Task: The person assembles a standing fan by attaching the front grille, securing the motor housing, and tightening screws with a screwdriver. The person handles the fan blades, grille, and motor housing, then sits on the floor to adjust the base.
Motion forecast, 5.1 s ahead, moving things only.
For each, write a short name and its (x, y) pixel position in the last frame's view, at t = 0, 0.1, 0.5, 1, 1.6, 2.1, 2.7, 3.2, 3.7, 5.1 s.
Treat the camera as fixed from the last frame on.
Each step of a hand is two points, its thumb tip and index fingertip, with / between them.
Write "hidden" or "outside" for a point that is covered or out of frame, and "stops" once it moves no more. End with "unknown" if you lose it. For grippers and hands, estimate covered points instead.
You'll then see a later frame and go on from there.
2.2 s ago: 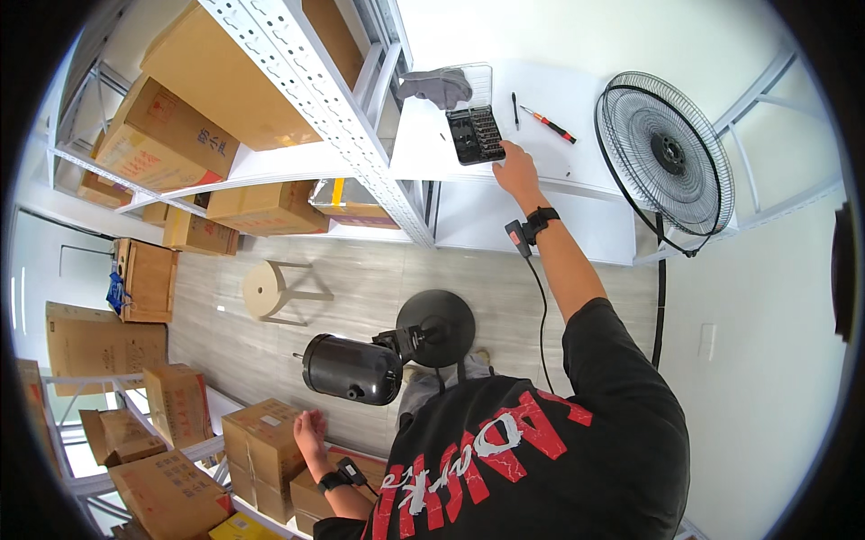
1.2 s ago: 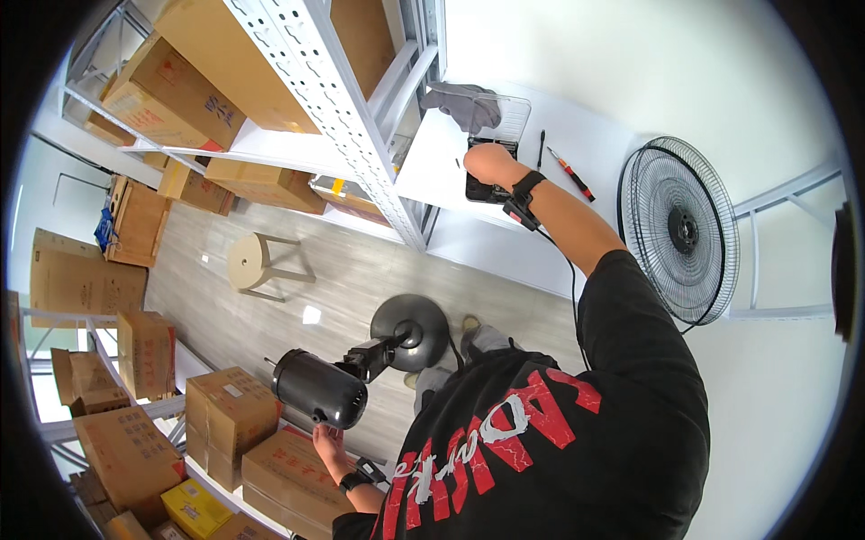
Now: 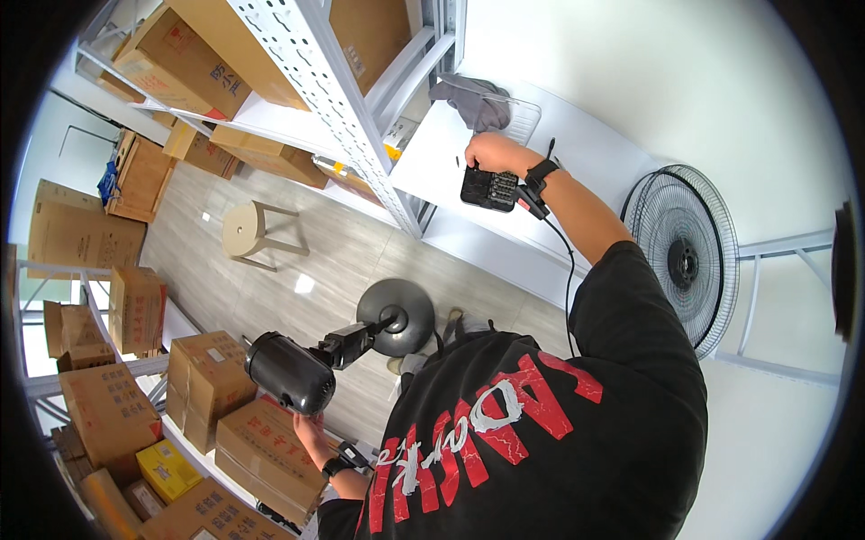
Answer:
left hand: (302, 406)/(301, 400) (303, 407)/(303, 402) (303, 407)/(305, 401) (304, 405)/(304, 400) (309, 410)/(314, 409) (309, 424)/(317, 423) (302, 414)/(309, 412) (303, 415)/(309, 414) (304, 414)/(309, 413) (278, 406)/(284, 406)
right hand: (479, 163)/(474, 163) (480, 166)/(475, 165) (480, 164)/(478, 164) (485, 157)/(483, 156) (459, 158)/(456, 156) (457, 168)/(450, 168) (454, 172)/(450, 161) (456, 171)/(453, 172) (478, 151)/(476, 149) (581, 199)/(589, 198)

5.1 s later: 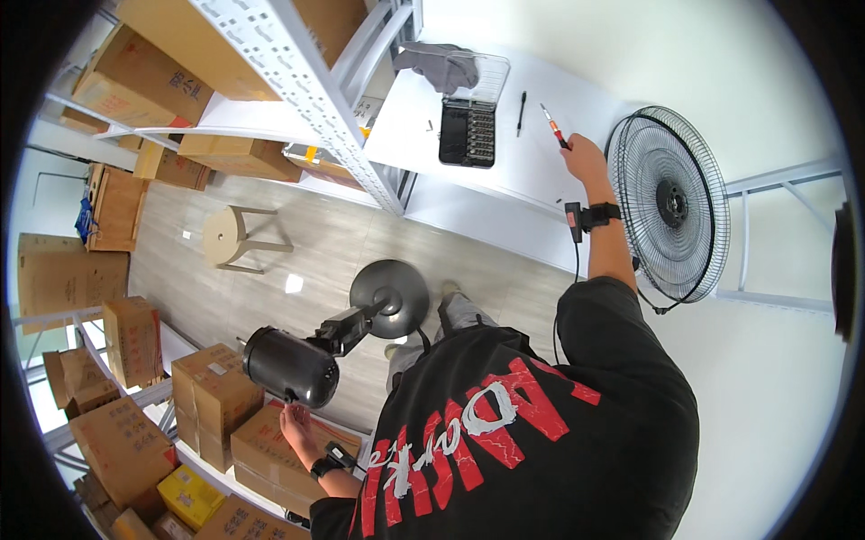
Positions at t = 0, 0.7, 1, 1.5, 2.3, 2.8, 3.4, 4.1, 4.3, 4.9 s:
red and black screwdriver: (557, 131) (474, 298) (469, 322) (442, 388) (285, 385) (268, 370) (265, 368) (318, 391) (328, 387) (359, 385)
beige plastic stool: (236, 238) (236, 238) (236, 238) (236, 238) (249, 250) (257, 257) (275, 280) hidden hidden hidden
left hand: (285, 406)/(291, 405) (240, 396)/(244, 396) (218, 366)/(221, 366) (203, 246)/(204, 253) (289, 256)/(292, 252) (246, 273)/(252, 266) (269, 291)/(276, 287) (367, 298)/(384, 295) (353, 306)/(389, 292) (360, 341)/(385, 339)
right hand: (563, 149)/(571, 148) (445, 300)/(454, 315) (448, 320)/(446, 338) (445, 371)/(437, 375) (284, 377)/(278, 372) (268, 361)/(263, 359) (263, 358)/(262, 355) (313, 378)/(315, 373) (321, 375)/(326, 369) (345, 372)/(356, 368)

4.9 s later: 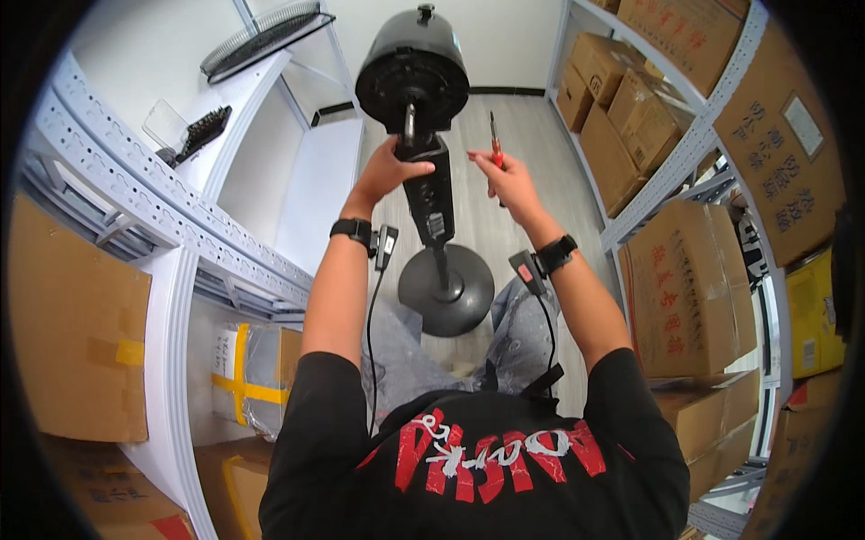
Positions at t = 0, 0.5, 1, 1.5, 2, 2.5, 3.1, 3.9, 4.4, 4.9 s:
red and black screwdriver: (497, 158) (488, 161) (521, 139) (484, 105) (483, 83) (520, 80) (528, 110) (492, 128) (531, 136) (536, 163)
black standing fan without grille: (424, 175) (428, 181) (410, 178) (406, 168) (398, 170) (394, 170) (420, 160) (409, 151) (401, 153) (379, 141)
left hand: (433, 169)/(420, 148) (435, 174)/(434, 151) (358, 137)/(347, 103) (417, 156)/(392, 109) (409, 153)/(357, 101) (403, 152)/(357, 93) (429, 155)/(397, 98) (433, 150)/(400, 105) (434, 163)/(396, 105) (373, 91)/(350, 32)
right hand: (479, 159)/(471, 159) (468, 160)/(463, 152) (487, 127)/(490, 105) (454, 109)/(459, 67) (469, 85)/(461, 96) (508, 73)/(501, 91) (512, 85)/(499, 91) (476, 111)/(469, 113) (502, 130)/(507, 92) (529, 178)/(523, 162)

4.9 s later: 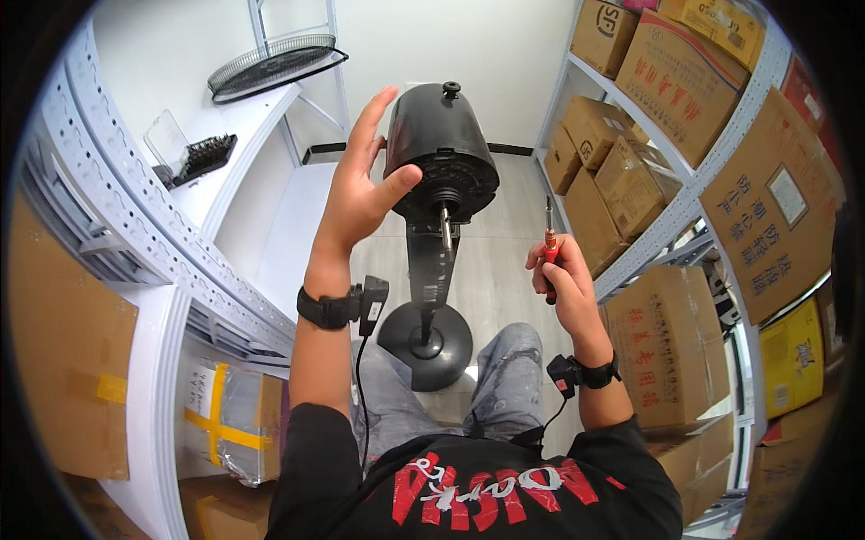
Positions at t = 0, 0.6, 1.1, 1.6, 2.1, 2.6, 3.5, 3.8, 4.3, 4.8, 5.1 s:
red and black screwdriver: (550, 251) (527, 246) (532, 223) (545, 233) (549, 243) (546, 229) (569, 216) (540, 201) (514, 195) stops
black standing fan without grille: (432, 236) (451, 233) (442, 220) (457, 221) (442, 213) (447, 210) (431, 229) stops
left hand: (424, 175)/(396, 95) (436, 135)/(432, 90) (429, 101)/(431, 86) (408, 98)/(423, 79) (385, 69)/(391, 67) (402, 75)/(417, 69) (450, 109)/(452, 96) (446, 103)/(458, 96) (438, 101)/(458, 95) stops
right hand: (543, 265)/(539, 249) (527, 265)/(521, 229) (537, 252)/(539, 210) (555, 260)/(556, 230) (562, 274)/(561, 245) (562, 258)/(563, 239) (590, 233)/(631, 212) (548, 231)/(588, 212) (513, 235)/(547, 212) (501, 239)/(535, 220) (508, 242)/(545, 218)

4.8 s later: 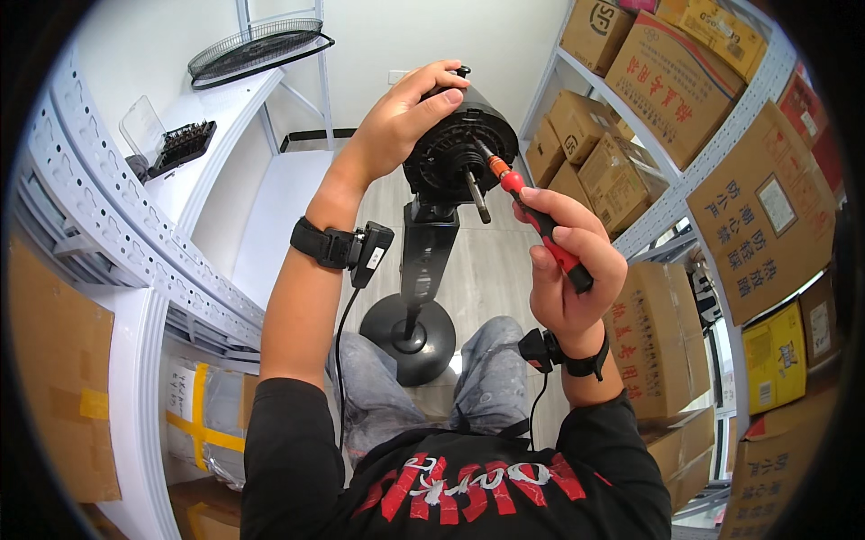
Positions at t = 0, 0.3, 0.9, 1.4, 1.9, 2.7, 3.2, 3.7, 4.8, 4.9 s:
right hand: (519, 246)/(558, 230) (528, 251)/(569, 228) (517, 255)/(550, 232) (509, 261)/(527, 245) (510, 249)/(535, 227) (526, 239)/(545, 212) (539, 233)/(550, 210) (532, 238)/(547, 218) (533, 254)/(541, 234) (534, 257)/(540, 233)

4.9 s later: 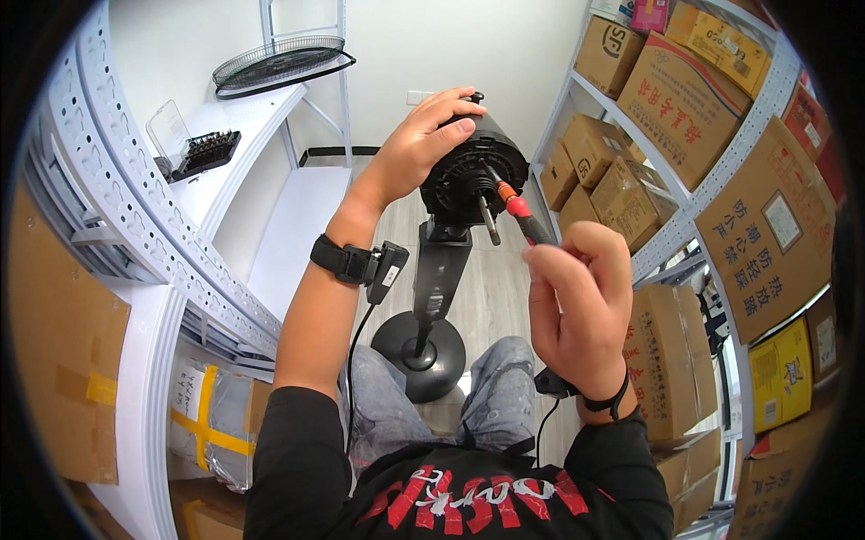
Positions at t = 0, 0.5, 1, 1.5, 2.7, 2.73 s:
red and black screwdriver: (530, 225) (438, 283) (458, 363) (471, 418) stops
black standing fan without grille: (443, 246) (443, 245) (438, 249) (284, 317) stops
right hand: (539, 271)/(543, 248) (538, 267)/(521, 232) (519, 330)/(516, 326) (542, 360)/(541, 355) (596, 440)/(579, 449) (596, 442)/(580, 452)

